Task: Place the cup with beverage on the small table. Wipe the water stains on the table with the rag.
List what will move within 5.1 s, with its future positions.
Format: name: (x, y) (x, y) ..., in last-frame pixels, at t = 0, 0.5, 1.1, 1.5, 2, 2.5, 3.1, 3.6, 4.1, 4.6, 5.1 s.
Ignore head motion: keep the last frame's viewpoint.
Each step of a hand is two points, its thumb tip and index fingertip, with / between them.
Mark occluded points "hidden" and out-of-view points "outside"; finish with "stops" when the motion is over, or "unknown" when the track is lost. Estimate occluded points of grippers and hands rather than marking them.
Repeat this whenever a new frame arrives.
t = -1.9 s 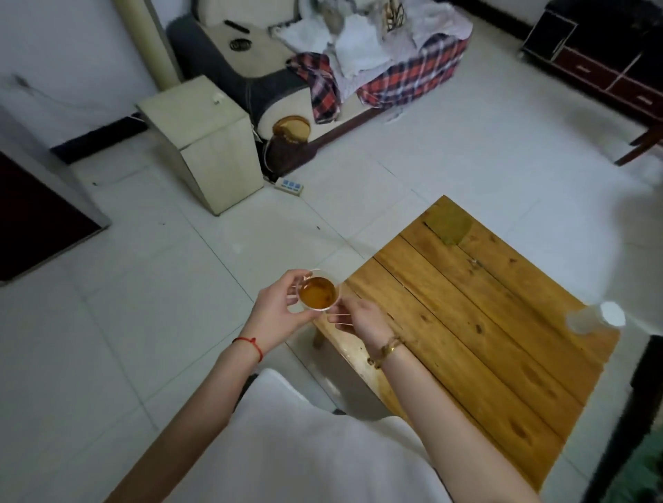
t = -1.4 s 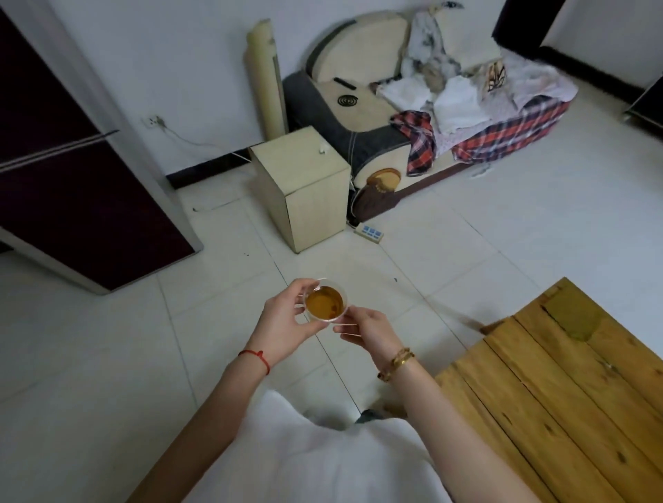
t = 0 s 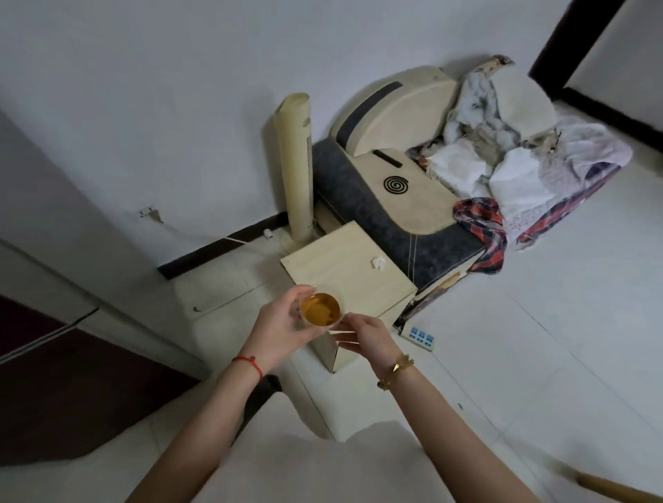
clear cup of amber tea: (321, 309) (313, 236) (345, 230) (353, 235) (348, 271) (344, 280) (345, 277) (345, 277) (345, 277) hidden hidden
left hand: (328, 331)/(317, 291) (306, 245)/(316, 217) (336, 233)/(351, 213) (347, 239)/(361, 222) (345, 273)/(353, 261) (341, 284)/(351, 270) (341, 232)/(355, 224) (358, 238)/(378, 233) (407, 366)/(436, 367) outside outside
right hand: (346, 317)/(332, 325) (329, 253)/(313, 251) (357, 246)/(347, 243) (364, 250)/(356, 247) (356, 284)/(351, 280) (354, 292)/(349, 290) (372, 259)/(386, 263) (388, 277)/(410, 283) (414, 475)/(441, 494) outside unknown

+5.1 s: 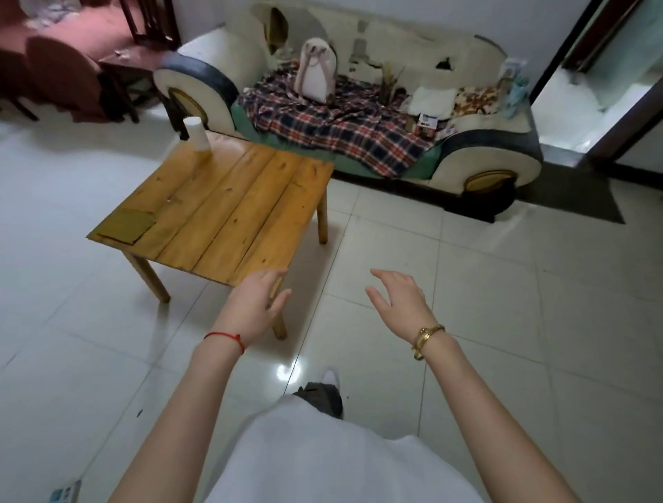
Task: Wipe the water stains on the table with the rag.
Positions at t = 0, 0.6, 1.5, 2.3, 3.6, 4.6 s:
olive-yellow rag: (125, 225) (125, 225) (125, 225) (125, 225) (128, 226) (225, 171)
left hand: (288, 291)/(286, 271) (304, 171)/(298, 166) (270, 139)/(252, 140) (170, 166)/(160, 168) (127, 232)/(125, 241) (213, 215)/(202, 215)
right hand: (370, 286)/(373, 269) (364, 163)/(363, 159) (296, 116)/(285, 116) (213, 135)/(212, 142) (145, 213)/(147, 207) (222, 162)/(223, 165)

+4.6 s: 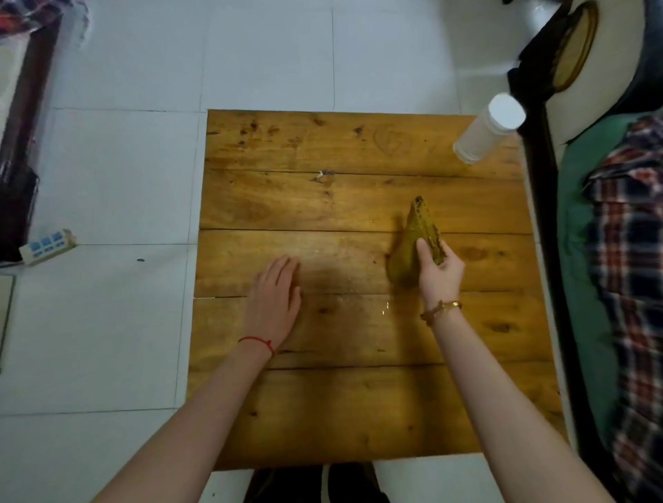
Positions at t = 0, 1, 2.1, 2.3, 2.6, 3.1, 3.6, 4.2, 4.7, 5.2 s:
olive-yellow rag: (415, 244) (428, 359) (385, 278) (396, 297) (392, 256) (408, 255) (442, 307) (446, 368) (425, 325) (388, 275)
left hand: (296, 286)/(294, 261) (336, 366)/(329, 331) (319, 312)/(310, 282) (317, 312)/(310, 281) (317, 313)/(310, 282) (318, 313)/(310, 282) (312, 328)/(304, 296) (320, 365)/(313, 332) (313, 328)/(307, 296) (311, 283)/(305, 254)
right hand: (421, 240)/(423, 239) (403, 374)/(405, 340) (361, 288)/(369, 260) (374, 306)/(378, 276) (369, 259)/(382, 233) (386, 252)/(403, 229) (421, 304)/(440, 282) (423, 368)/(439, 340) (403, 327)/(415, 298) (370, 283)/(378, 254)

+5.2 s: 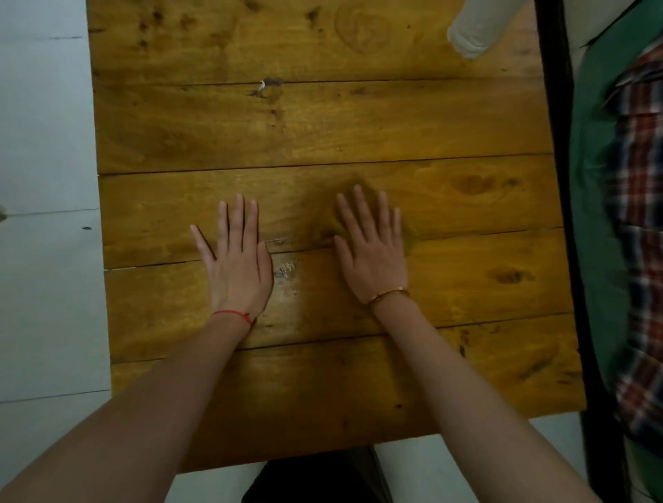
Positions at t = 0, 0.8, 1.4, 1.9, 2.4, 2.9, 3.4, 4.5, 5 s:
olive-yellow rag: (363, 223) (402, 174) (412, 235) (423, 320) (352, 362) (385, 277) (383, 197) (403, 198) (417, 291)
left hand: (260, 241)/(248, 203) (259, 242)/(247, 203) (256, 257)/(243, 218) (264, 344)/(252, 303) (268, 362)/(255, 320) (279, 297)/(267, 256) (258, 240)/(246, 201) (258, 242)/(245, 201) (250, 310)/(242, 268)
right hand: (339, 236)/(348, 196) (373, 165)/(400, 137) (382, 232)/(407, 201) (395, 325)/(412, 288) (323, 388)/(326, 345) (355, 281)/(370, 243) (351, 196)/(371, 163) (374, 199)/(396, 167) (391, 302)/(405, 266)

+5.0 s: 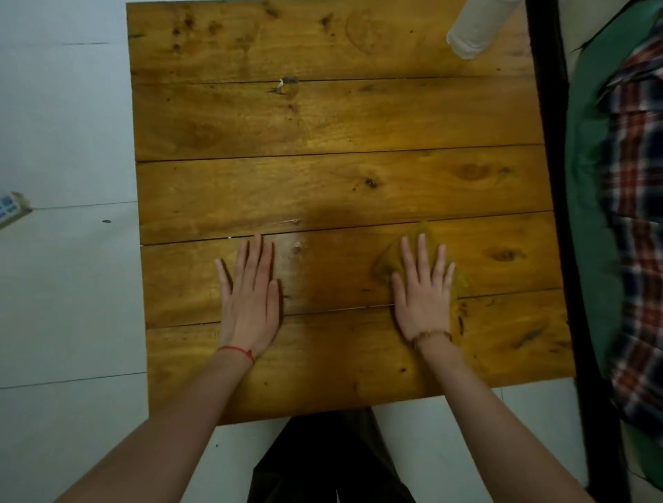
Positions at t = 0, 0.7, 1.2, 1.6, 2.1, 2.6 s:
olive-yellow rag: (420, 264) (381, 358) (381, 354) (382, 357) (286, 215) (176, 34)
left hand: (271, 278)/(263, 242) (311, 361)/(298, 330) (361, 360)/(337, 357) (362, 361)/(341, 342) (256, 232)/(245, 208) (151, 69)/(133, 32)
right hand: (396, 275)/(408, 243) (367, 380)/(361, 339) (403, 369)/(419, 373) (407, 356)/(412, 353) (314, 220)/(320, 205) (209, 41)/(213, 17)

